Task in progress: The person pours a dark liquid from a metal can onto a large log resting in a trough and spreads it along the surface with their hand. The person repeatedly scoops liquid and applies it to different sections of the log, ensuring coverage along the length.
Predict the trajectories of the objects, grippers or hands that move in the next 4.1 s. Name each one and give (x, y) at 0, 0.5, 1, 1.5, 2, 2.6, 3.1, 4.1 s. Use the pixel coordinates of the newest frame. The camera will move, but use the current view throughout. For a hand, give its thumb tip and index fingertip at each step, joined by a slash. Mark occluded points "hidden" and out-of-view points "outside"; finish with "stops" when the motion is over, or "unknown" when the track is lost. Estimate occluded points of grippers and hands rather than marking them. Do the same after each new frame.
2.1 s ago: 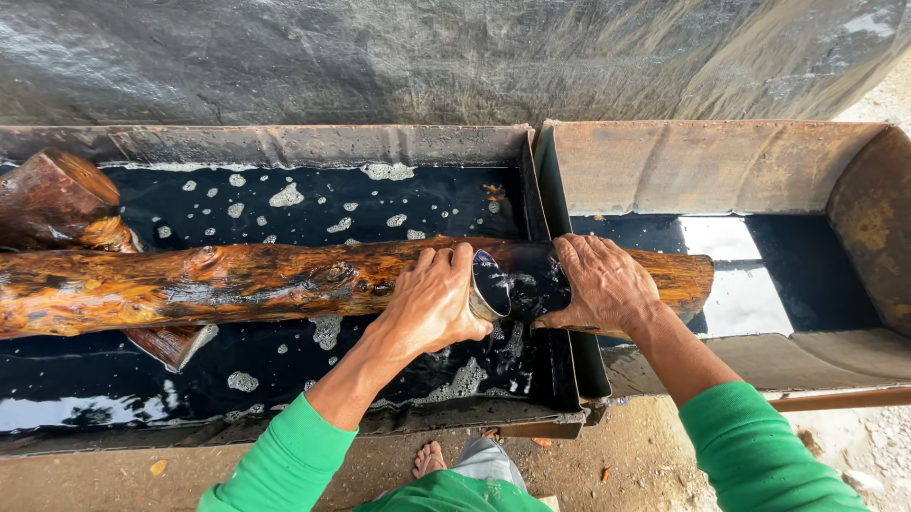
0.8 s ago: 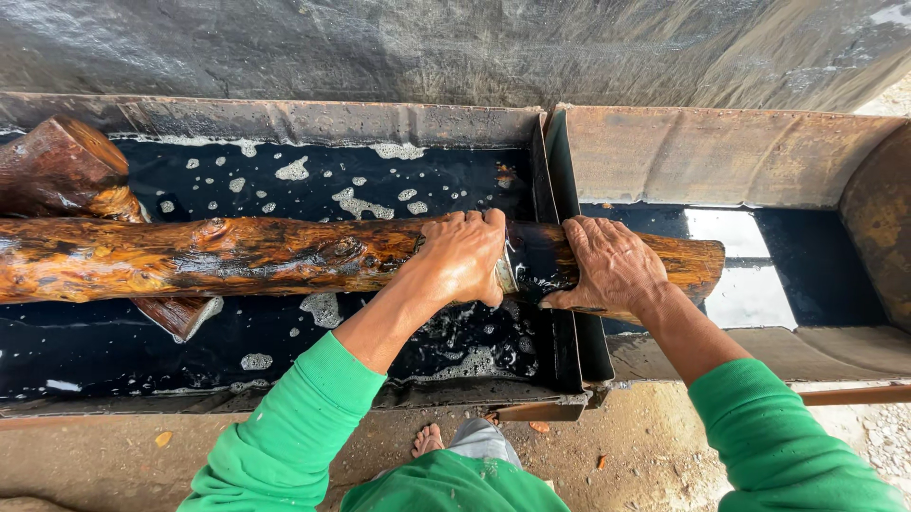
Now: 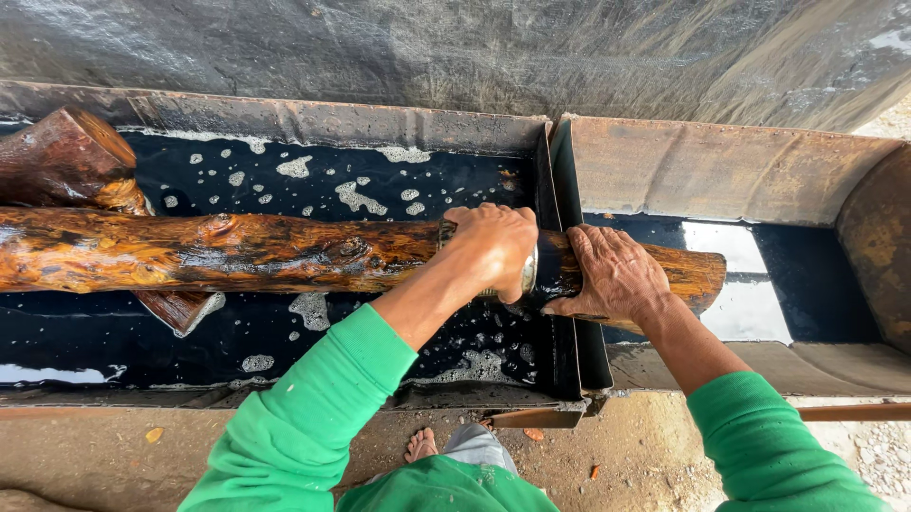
metal can: (488, 252) (495, 250) (494, 249) (433, 329) (376, 341) (405, 342) (432, 346) (485, 269)
left hand: (504, 302)/(511, 226) (507, 296)/(514, 244) (521, 299)/(533, 247) (436, 369)/(424, 292) (399, 371)/(399, 315) (413, 361)/(411, 302) (435, 383)/(415, 312) (489, 310)/(482, 240)

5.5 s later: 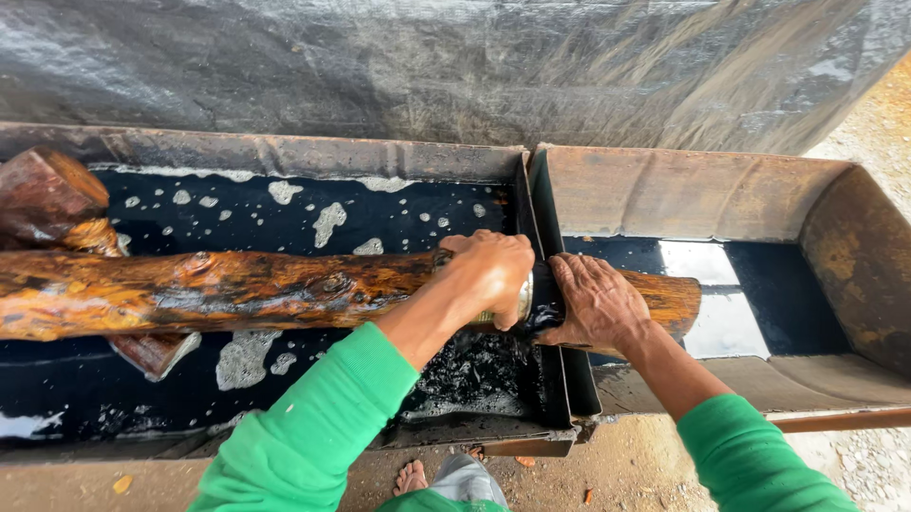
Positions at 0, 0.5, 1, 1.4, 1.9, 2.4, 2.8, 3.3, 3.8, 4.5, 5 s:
metal can: (485, 284) (484, 275) (477, 288) (470, 304) (395, 383) (364, 374) (396, 371) (459, 323) (469, 305) (464, 299) (485, 306)
left hand: (499, 326)/(508, 267) (507, 325)/(514, 273) (499, 334)/(500, 254) (475, 346)/(466, 272) (396, 416)/(393, 354) (383, 399)/(389, 332) (405, 400)/(395, 335) (462, 361)/(442, 283) (477, 340)/(464, 276) (481, 339)/(475, 275) (510, 340)/(501, 273)

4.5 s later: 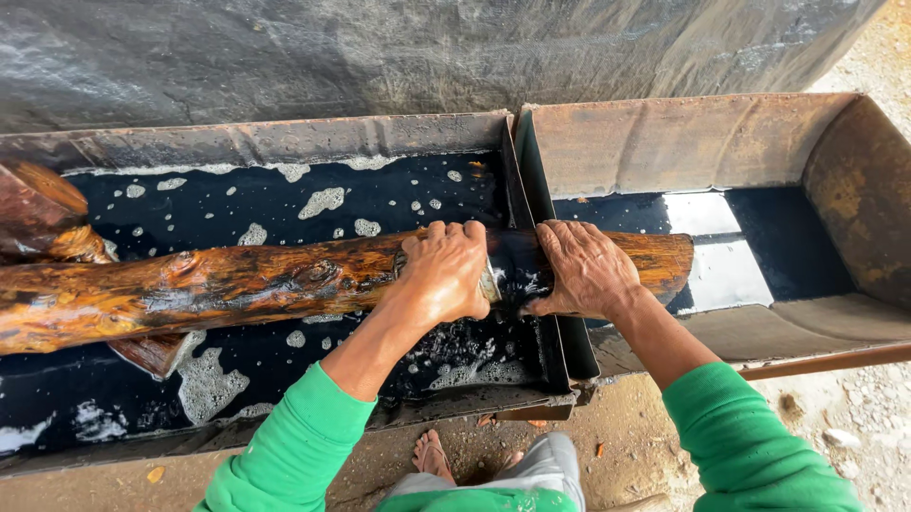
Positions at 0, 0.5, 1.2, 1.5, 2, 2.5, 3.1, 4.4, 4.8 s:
metal can: (455, 270) (477, 276) (495, 257) (498, 254) (504, 255) (506, 254) (480, 352) (486, 342) (506, 308)
left hand: (476, 310)/(464, 245) (505, 308)/(491, 240) (529, 296)/(522, 222) (530, 291)/(524, 216) (548, 251)/(537, 212) (551, 264)/(545, 211) (495, 389)/(461, 315) (504, 374)/(466, 307) (517, 355)/(478, 274)
right hand: (531, 315)/(546, 222) (546, 316)/(552, 219) (561, 310)/(555, 209) (568, 307)/(560, 211) (570, 310)/(561, 216) (569, 310)/(559, 220) (564, 309)/(561, 218) stops

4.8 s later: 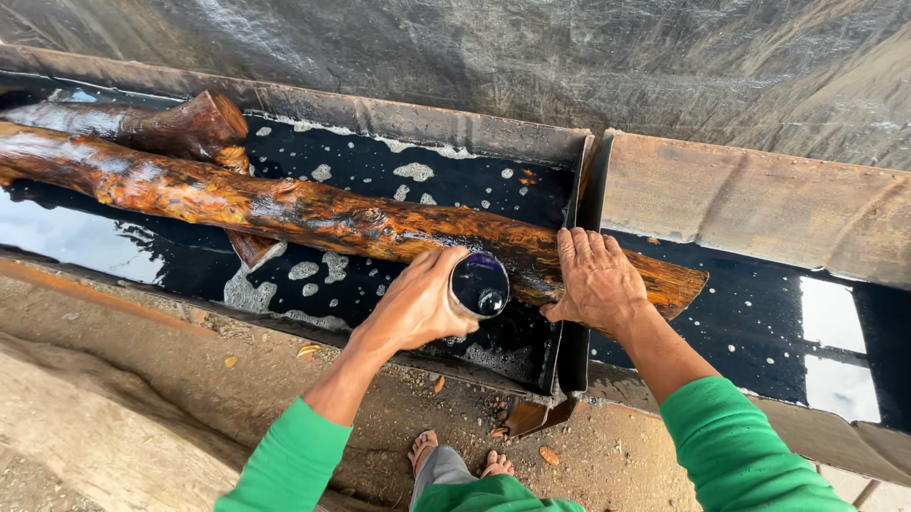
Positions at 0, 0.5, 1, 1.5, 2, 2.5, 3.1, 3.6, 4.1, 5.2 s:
metal can: (474, 286) (486, 260) (489, 259) (495, 261) (496, 263) (480, 253) (484, 243) (491, 237) (485, 253) (435, 327)
left hand: (470, 331)/(460, 249) (483, 299)/(483, 230) (482, 298)/(492, 219) (488, 300)/(498, 229) (486, 299)/(501, 236) (488, 293)/(507, 235) (500, 277)/(530, 227) (526, 273)/(540, 225) (497, 297)/(521, 227) (454, 346)/(473, 290)

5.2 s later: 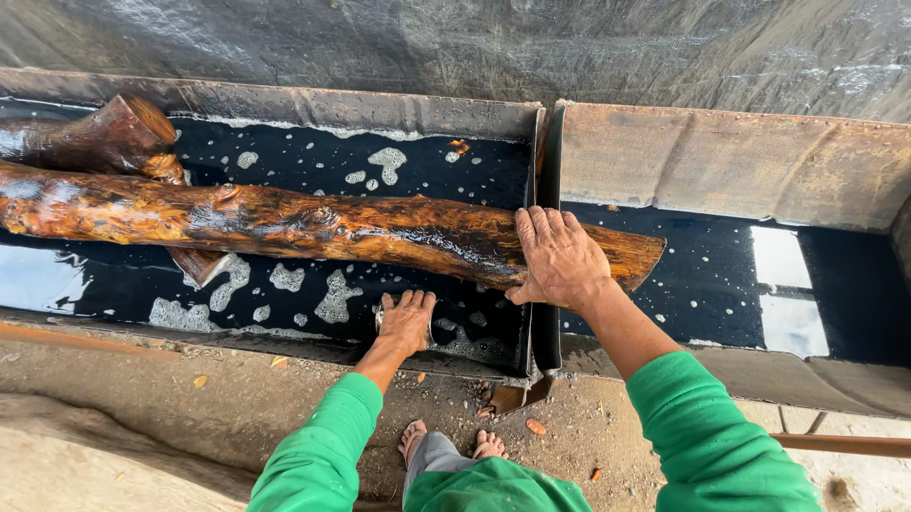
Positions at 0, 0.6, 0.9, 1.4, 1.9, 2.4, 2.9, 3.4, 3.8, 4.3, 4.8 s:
metal can: (404, 321) (443, 305) (436, 286) (468, 254) (466, 252) (455, 254) (450, 251) (499, 258) (601, 276) (626, 282) (616, 287)
left hand: (426, 339)/(439, 279) (455, 338)/(426, 269) (449, 332)/(415, 254) (474, 297)/(452, 220) (472, 297)/(447, 220) (470, 303)/(432, 219) (459, 291)/(433, 216) (508, 308)/(485, 219) (604, 329)/(592, 230) (619, 333)/(614, 246) (614, 343)/(603, 244)
right hand: (506, 301)/(526, 209) (504, 301)/(524, 209) (507, 303)/(525, 209) (510, 302)/(528, 207) (507, 305)/(526, 207) (499, 266)/(517, 215) (638, 250)/(676, 236) (685, 261)/(645, 223) (683, 252)/(649, 222) (677, 252)/(654, 227) (681, 259)/(656, 228)

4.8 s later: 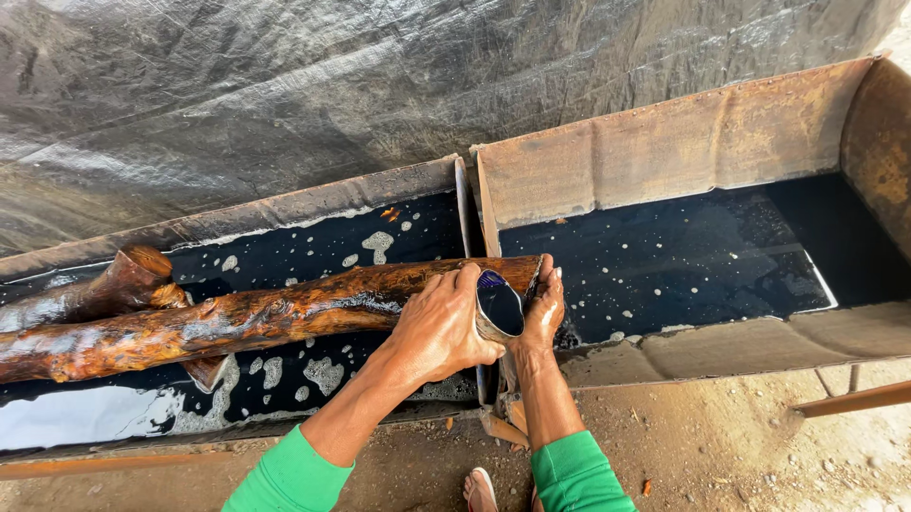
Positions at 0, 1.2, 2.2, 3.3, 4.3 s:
metal can: (488, 306) (471, 307) (361, 374) (365, 373) (477, 311)
left hand: (497, 357)/(469, 271) (497, 346)/(493, 268) (376, 407)/(344, 341) (377, 398)/(359, 335) (473, 357)/(465, 274)
right hand: (565, 262)/(543, 238) (566, 261)/(545, 245) (552, 262)/(532, 249) (545, 261)/(532, 252) (560, 270)/(541, 247)

